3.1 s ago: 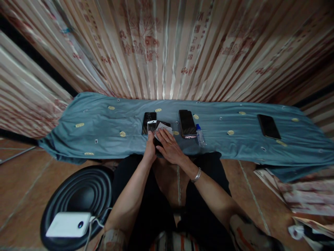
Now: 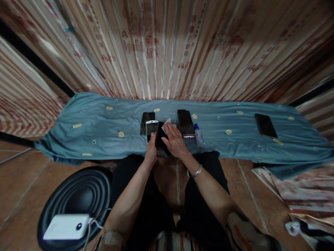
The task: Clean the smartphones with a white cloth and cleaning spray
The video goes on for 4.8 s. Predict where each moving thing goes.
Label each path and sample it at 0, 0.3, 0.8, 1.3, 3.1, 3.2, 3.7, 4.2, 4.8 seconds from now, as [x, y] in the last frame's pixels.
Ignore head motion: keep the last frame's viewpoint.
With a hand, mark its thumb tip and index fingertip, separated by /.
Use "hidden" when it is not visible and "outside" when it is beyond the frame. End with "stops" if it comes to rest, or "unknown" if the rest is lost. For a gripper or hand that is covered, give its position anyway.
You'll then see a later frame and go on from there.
black smartphone: hidden [160, 136] [160, 136] [161, 137] hidden [167, 133] [169, 133] [168, 132] [163, 132]
white cloth: [168, 127] [165, 128] [164, 129] [165, 129] [169, 133] stops
right hand: [163, 138]/[164, 125] [159, 141]/[160, 128] [160, 141]/[160, 128] [159, 143]/[159, 129] [162, 148]/[160, 134] stops

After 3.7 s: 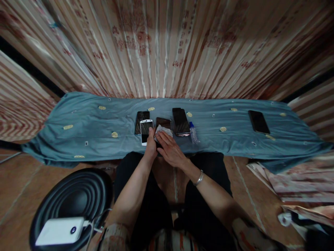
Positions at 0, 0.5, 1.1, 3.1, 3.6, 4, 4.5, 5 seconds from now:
black smartphone: [163, 132] [162, 131] [157, 131] hidden hidden [158, 132] [154, 130] [159, 131]
right hand: [157, 149]/[155, 135] [156, 150]/[154, 136] [158, 148]/[156, 135] [163, 141]/[162, 129] [159, 146]/[158, 133] [160, 145]/[159, 133] [159, 148]/[156, 137] [156, 152]/[153, 140]

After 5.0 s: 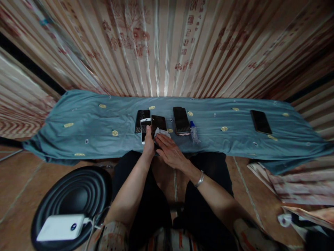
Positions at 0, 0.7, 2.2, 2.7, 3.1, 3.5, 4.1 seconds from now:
black smartphone: [159, 130] [151, 127] [156, 131] [162, 132] [167, 135] [167, 136] [169, 139]
white cloth: [162, 135] [162, 134] [164, 132] [169, 127] [174, 124] stops
left hand: [148, 125]/[158, 122] [138, 122]/[150, 120] [144, 123]/[156, 122] [151, 125]/[162, 123] [158, 127]/[166, 125] unknown
right hand: [156, 151]/[153, 139] [159, 149]/[157, 137] [162, 142]/[162, 130] [167, 136]/[167, 124] [170, 131]/[172, 121] stops

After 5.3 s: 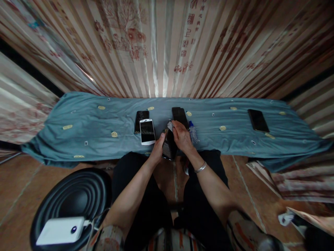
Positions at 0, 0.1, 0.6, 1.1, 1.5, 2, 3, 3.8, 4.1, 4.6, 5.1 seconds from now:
black smartphone: [169, 142] [168, 142] [166, 141] [163, 136] [157, 133] [152, 131] [156, 133] [164, 137] [164, 139] [163, 136] [158, 135]
white cloth: [170, 125] [169, 126] [165, 127] [161, 132] [157, 135] [159, 138] [160, 133] [165, 127] [165, 126] [166, 126] [162, 131]
left hand: [163, 133]/[170, 130] [163, 133]/[171, 131] [159, 130]/[167, 129] [150, 129]/[160, 128] [144, 127]/[156, 129] [140, 125]/[152, 124] [144, 126]/[156, 123] [155, 129]/[161, 126] [158, 130]/[165, 126] [152, 128]/[161, 125] [147, 127]/[157, 124]
right hand: [174, 128]/[170, 121] [173, 129]/[168, 121] [167, 134]/[161, 126] [160, 143]/[151, 136] [156, 147]/[148, 142] [158, 146]/[150, 144] [163, 142]/[155, 136] [165, 137]/[158, 128] [167, 133]/[163, 124] [166, 135]/[163, 126] [163, 141]/[158, 131]

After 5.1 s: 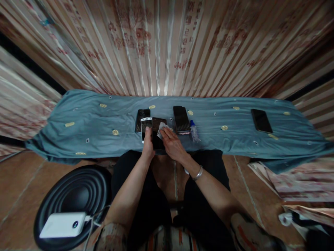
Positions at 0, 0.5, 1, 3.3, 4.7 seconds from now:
black smartphone: [159, 133] [153, 131] [152, 129] [163, 135] [150, 129]
white cloth: [163, 130] [159, 134] [156, 137] [168, 125] [156, 136]
left hand: [148, 125]/[158, 122] [141, 124]/[153, 124] [139, 124]/[151, 122] [153, 128]/[160, 124] [140, 124]/[151, 122]
right hand: [164, 140]/[159, 130] [161, 145]/[154, 136] [158, 149]/[150, 140] [170, 133]/[165, 124] [158, 148]/[150, 139]

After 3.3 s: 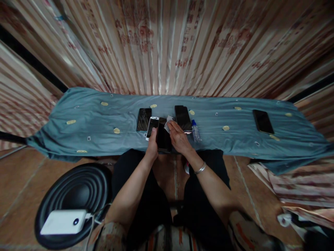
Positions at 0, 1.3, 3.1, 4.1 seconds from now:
black smartphone: [164, 135] [151, 128] [163, 132] [169, 131]
white cloth: [169, 124] [157, 135] [167, 127] [179, 130]
left hand: [154, 127]/[161, 123] [141, 122]/[153, 121] [154, 124]/[162, 122] [165, 124]/[167, 121]
right hand: [171, 132]/[166, 123] [159, 147]/[151, 138] [167, 136]/[162, 126] [176, 127]/[175, 127]

